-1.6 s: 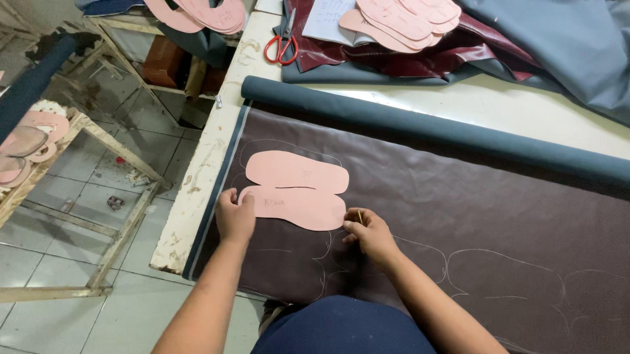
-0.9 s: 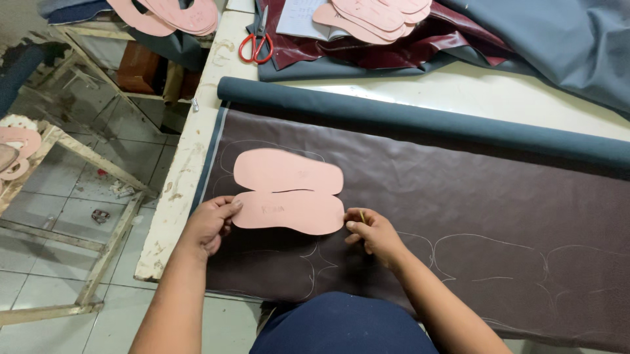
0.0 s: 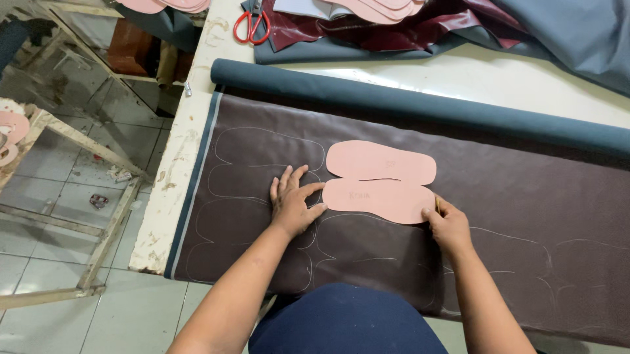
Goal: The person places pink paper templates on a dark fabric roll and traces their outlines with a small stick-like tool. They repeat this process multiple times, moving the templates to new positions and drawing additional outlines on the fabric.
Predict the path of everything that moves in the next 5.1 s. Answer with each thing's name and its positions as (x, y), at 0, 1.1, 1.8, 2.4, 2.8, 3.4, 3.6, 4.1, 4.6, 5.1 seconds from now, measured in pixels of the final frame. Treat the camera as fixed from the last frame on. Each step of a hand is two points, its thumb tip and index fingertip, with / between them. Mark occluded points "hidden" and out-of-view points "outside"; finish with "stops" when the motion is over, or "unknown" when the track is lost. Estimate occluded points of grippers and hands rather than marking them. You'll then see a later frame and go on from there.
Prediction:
thin yellow marking pen: (436, 204) (443, 210) (437, 208) (333, 188) (331, 177) (330, 154) (339, 140) (431, 156) (425, 188) (423, 224)
left hand: (325, 209)/(323, 187) (323, 210)/(323, 190) (346, 215)/(353, 209) (353, 228)/(357, 212) (356, 225)/(359, 210) (356, 221)/(363, 203) (355, 220)/(362, 204) (353, 224)/(362, 203) (351, 225)/(361, 204) (362, 208)/(360, 208)
right hand: (425, 209)/(428, 196) (424, 209)/(430, 203) (422, 209)/(433, 206) (329, 187)/(330, 189) (329, 180)/(329, 179) (330, 157)/(330, 156) (337, 140)/(340, 138) (431, 152)/(432, 153) (427, 182)/(426, 183) (421, 222)/(423, 217)

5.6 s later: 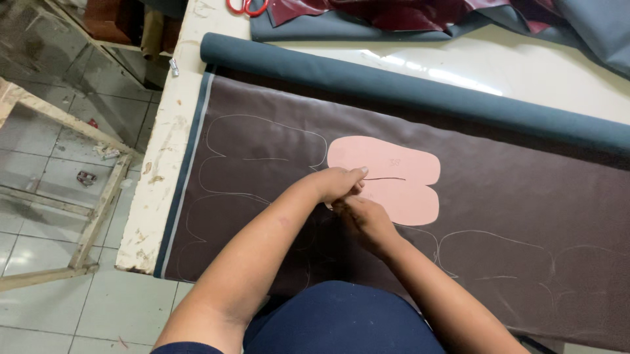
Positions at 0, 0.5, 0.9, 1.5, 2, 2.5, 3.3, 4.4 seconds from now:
pink double-insole paper template: (382, 180) (382, 180) (382, 180) (382, 180) (382, 184) (515, 206) (500, 197) (494, 196)
thin yellow marking pen: (340, 205) (391, 183) (372, 179) (458, 189) (433, 211) (578, 247) (552, 221) (545, 221)
left hand: (364, 171)/(360, 189) (349, 207)/(357, 199) (351, 211)/(357, 202) (353, 215)/(357, 196) (345, 215)/(347, 185) (350, 216)/(345, 184) (440, 221)/(433, 203) (440, 223)/(436, 206)
right hand: (342, 211)/(337, 207) (391, 185)/(389, 184) (379, 178)/(377, 177) (452, 192)/(443, 194) (424, 214)/(424, 217) (555, 243)/(565, 242) (534, 226)/(541, 210) (530, 225)/(538, 209)

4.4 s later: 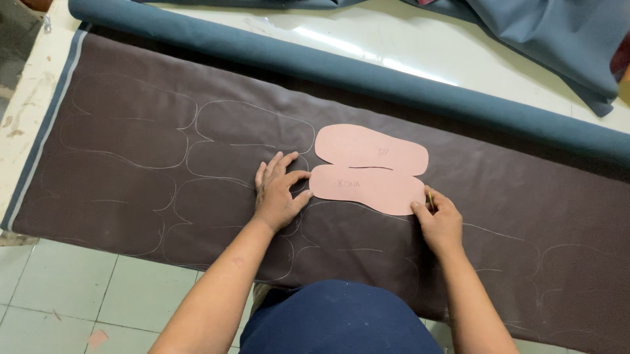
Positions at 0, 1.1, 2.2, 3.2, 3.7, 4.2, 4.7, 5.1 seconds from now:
thin yellow marking pen: (430, 200) (327, 179) (336, 151) (439, 153) (437, 187) (382, 207) (337, 195) (372, 169)
left hand: (312, 195)/(310, 177) (359, 225)/(361, 211) (362, 211)/(366, 195) (355, 216)/(363, 195) (353, 215)/(362, 199) (360, 171)/(361, 185) (358, 166)/(364, 183) (349, 201)/(360, 191)
right hand: (414, 203)/(428, 188) (325, 179)/(326, 177) (335, 152)/(334, 150) (439, 150)/(438, 150) (434, 185)/(432, 184) (380, 209)/(380, 203) (333, 200)/(331, 193) (378, 171)/(374, 168)

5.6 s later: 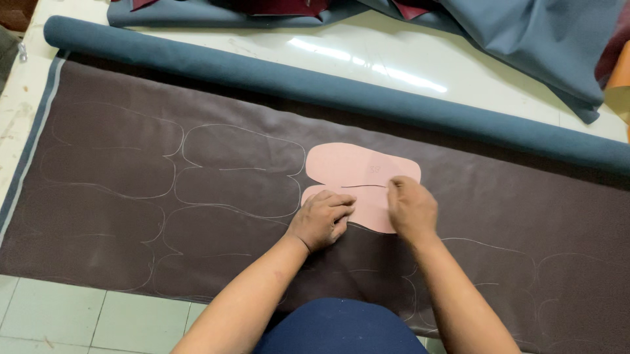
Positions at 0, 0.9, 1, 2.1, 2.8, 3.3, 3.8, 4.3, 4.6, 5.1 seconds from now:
pink double-insole paper template: (362, 187) (398, 202) (435, 204) (477, 202) (477, 202) (473, 200) (483, 200) stops
thin yellow marking pen: (393, 184) hidden hidden (533, 225) (535, 227) (536, 227) (448, 216) (438, 197) (452, 192) (450, 150)
left hand: (345, 220)/(351, 210) (344, 221)/(337, 187) (344, 219)/(336, 188) (423, 231)/(421, 205) (425, 233)/(423, 207) (455, 235)/(458, 227) (459, 251)/(456, 231) (464, 250)/(463, 237) (471, 245)/(473, 222) (473, 242)/(476, 221)
right hand: (390, 184)/(392, 182) (438, 231)/(445, 228) (480, 235)/(489, 230) (515, 233)/(527, 222) (519, 234)/(528, 221) (516, 232)/(527, 223) (450, 214)/(444, 211) (436, 202)/(432, 199) (453, 194)/(450, 192) (448, 151)/(446, 148)

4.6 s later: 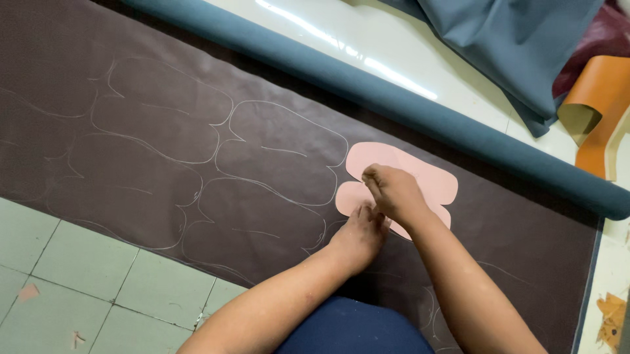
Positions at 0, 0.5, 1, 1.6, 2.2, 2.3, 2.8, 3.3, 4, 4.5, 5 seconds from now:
pink double-insole paper template: (398, 192) (398, 192) (398, 192) (398, 192) (398, 192) (398, 192) (398, 192) (398, 192) (394, 195) (400, 200) (504, 243)
thin yellow marking pen: (366, 177) (376, 136) (468, 183) (460, 224) (390, 228) (371, 221) (391, 217) (387, 191) (460, 228) (453, 240) (583, 298)
left hand: (378, 236)/(387, 214) (379, 233)/(388, 213) (373, 238)/(387, 217) (372, 238)/(386, 219) (386, 195)/(377, 207) (386, 189)/(380, 206) (375, 208)/(377, 209) (367, 219)/(380, 210) (369, 221)/(378, 210) (374, 217)/(378, 199) (442, 253)/(446, 233)
right hand: (365, 179)/(366, 177) (373, 135)/(374, 134) (469, 180)/(466, 180) (463, 223)/(459, 221) (389, 231)/(389, 225) (371, 227)/(369, 217) (391, 216)/(386, 218) (394, 191)/(389, 188) (448, 229)/(445, 228) (437, 244)/(443, 237) (557, 290)/(564, 286)

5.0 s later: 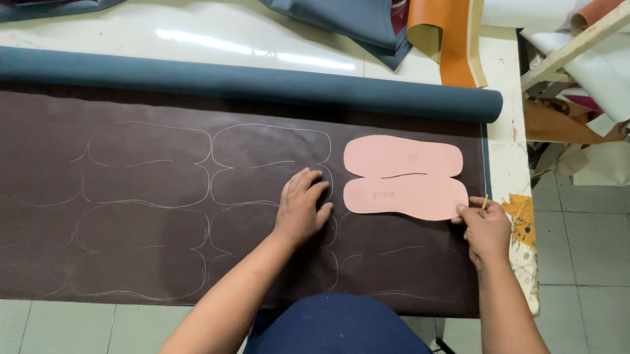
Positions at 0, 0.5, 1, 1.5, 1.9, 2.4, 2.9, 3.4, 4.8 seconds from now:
pink double-insole paper template: (405, 177) (394, 168) stops
thin yellow marking pen: (484, 204) (469, 194) (468, 193) (460, 183) (359, 170) (363, 159) (343, 129) (432, 129) (393, 201)
left hand: (329, 205)/(326, 184) (338, 199)/(336, 178) (339, 201)/(337, 182) (359, 206)/(365, 197) (375, 214)/(371, 189) (373, 215)/(375, 197) (372, 213)/(376, 195) (371, 212)/(378, 190) (386, 176)/(371, 183)
right hand: (459, 204)/(468, 198) (446, 195)/(452, 194) (446, 194)/(451, 193) (441, 191)/(454, 188) (362, 165)/(358, 166) (358, 159)/(360, 160) (341, 130)/(343, 129) (434, 123)/(433, 125) (392, 204)/(393, 199)

